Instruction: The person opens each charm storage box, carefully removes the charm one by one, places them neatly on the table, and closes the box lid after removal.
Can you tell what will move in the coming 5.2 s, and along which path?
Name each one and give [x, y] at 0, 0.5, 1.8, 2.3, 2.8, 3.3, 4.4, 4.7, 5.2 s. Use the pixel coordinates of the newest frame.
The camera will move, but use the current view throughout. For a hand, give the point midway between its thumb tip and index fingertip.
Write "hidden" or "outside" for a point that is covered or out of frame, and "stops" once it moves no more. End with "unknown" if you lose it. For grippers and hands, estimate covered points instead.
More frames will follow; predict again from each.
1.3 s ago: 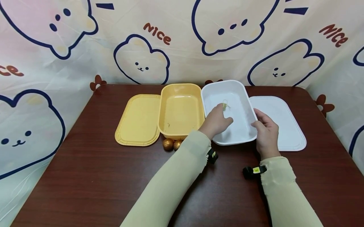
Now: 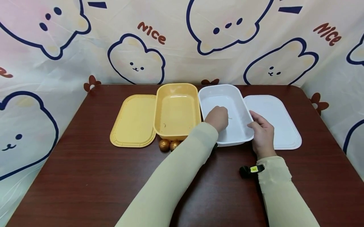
small gold glitter ball charm: hidden hidden [226, 131] [221, 143] [217, 148] [216, 149] [217, 149] [219, 148] [221, 147]
left hand: [220, 118] [225, 119] [223, 133] [217, 145] [213, 149] [212, 150] [213, 150] [213, 150] [214, 142]

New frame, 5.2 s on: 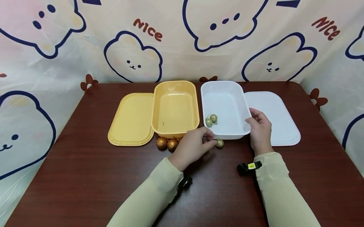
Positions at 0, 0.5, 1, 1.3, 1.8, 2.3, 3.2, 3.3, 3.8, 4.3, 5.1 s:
small gold glitter ball charm: [213, 118] hidden hidden hidden hidden hidden [226, 117] [226, 118] [226, 121] [226, 130] [221, 143]
left hand: [212, 140] [217, 123] [222, 112] [221, 108] [221, 108] [224, 114] [226, 112] [227, 112] [226, 117] [225, 126] [218, 144]

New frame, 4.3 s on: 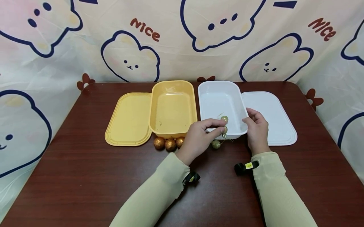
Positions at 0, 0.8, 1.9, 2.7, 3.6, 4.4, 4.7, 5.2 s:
small gold glitter ball charm: [224, 130] [218, 143] [211, 146] stops
left hand: [223, 126] [215, 144] [208, 148] [206, 148] [206, 148] [218, 122] [220, 116] [223, 112]

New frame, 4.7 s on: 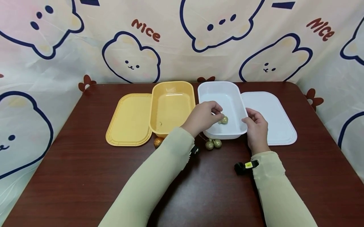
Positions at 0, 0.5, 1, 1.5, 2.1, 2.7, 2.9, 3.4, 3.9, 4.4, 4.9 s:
small gold glitter ball charm: [224, 120] [224, 120] [225, 121] [227, 120] [229, 120] [239, 117] [243, 123] [239, 137] [232, 144] [221, 144] [209, 143]
left hand: [219, 115] [222, 111] [224, 113] [224, 118] [227, 118] [238, 117] [240, 123] [236, 138] [230, 145] [219, 143] [208, 142]

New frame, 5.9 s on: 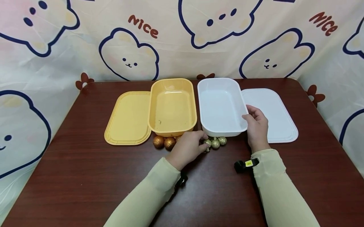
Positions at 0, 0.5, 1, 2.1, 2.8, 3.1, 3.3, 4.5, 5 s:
left hand: [205, 143] [206, 143] [205, 143] [190, 123] [162, 110] [152, 107] [147, 107] [115, 115] [115, 121]

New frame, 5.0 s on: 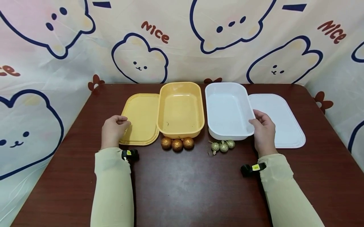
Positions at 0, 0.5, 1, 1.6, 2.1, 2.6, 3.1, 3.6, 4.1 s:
yellow plastic box lid: [139, 119] [139, 119] [138, 120] [136, 120] [134, 118] [130, 111] [123, 102] [123, 99] [123, 97]
left hand: [125, 121] [121, 122] [113, 127] [109, 125] [109, 121] [108, 106] [111, 97] [113, 95] [123, 94]
right hand: [248, 115] [248, 115] [248, 115] [247, 115] [248, 115] [249, 113] [255, 105] [172, 97] [126, 83]

